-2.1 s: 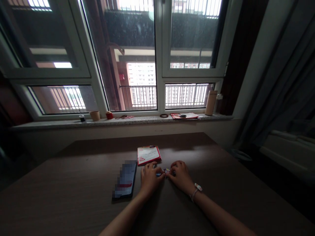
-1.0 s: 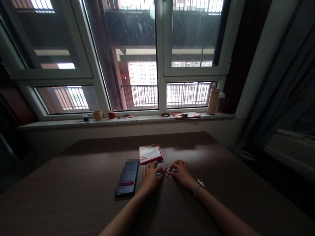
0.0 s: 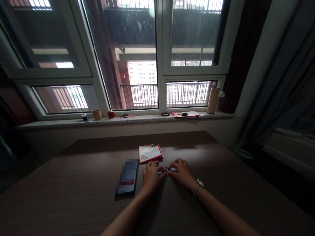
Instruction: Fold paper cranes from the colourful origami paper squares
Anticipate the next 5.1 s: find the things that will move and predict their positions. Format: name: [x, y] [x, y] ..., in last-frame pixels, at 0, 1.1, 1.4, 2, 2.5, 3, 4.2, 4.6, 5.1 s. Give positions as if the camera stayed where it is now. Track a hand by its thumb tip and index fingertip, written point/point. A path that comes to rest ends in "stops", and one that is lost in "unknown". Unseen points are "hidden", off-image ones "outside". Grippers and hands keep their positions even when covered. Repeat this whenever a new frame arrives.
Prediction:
left hand: [166, 173]/[165, 172] [164, 174]/[165, 172] [165, 173]/[165, 172] [163, 174]/[165, 171] [162, 174]/[163, 170] [163, 171]/[163, 163] [165, 176]/[169, 171] [167, 175]/[171, 171] [165, 180]/[169, 170]
right hand: [168, 173]/[169, 169] [172, 172]/[169, 170] [169, 172]/[169, 170] [173, 173]/[169, 168] [172, 170]/[171, 166] [173, 167]/[172, 167] [173, 173]/[168, 172] stops

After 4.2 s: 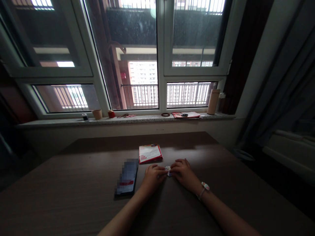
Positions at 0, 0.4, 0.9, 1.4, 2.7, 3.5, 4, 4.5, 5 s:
left hand: [165, 176]/[169, 172] [166, 175]/[170, 171] [164, 181]/[168, 170] [165, 177]/[168, 167] [163, 178]/[160, 167] [164, 176]/[167, 170] [165, 173]/[166, 173] [165, 171]/[165, 173] [165, 171]/[166, 170]
right hand: [172, 173]/[168, 172] [172, 174]/[167, 170] [173, 175]/[168, 173] [171, 176]/[166, 166] [174, 175]/[176, 163] [173, 172]/[169, 171] [172, 172]/[169, 173] [171, 169]/[170, 172] [170, 169]/[173, 172]

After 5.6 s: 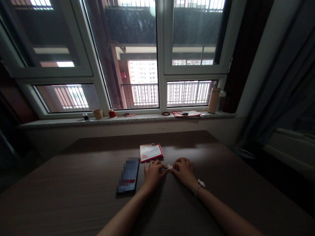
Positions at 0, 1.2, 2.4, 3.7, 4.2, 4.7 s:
left hand: [167, 169]/[167, 170] [166, 171]/[166, 169] [165, 172]/[165, 170] [163, 173]/[165, 170] [161, 174]/[164, 170] [165, 172]/[165, 170]

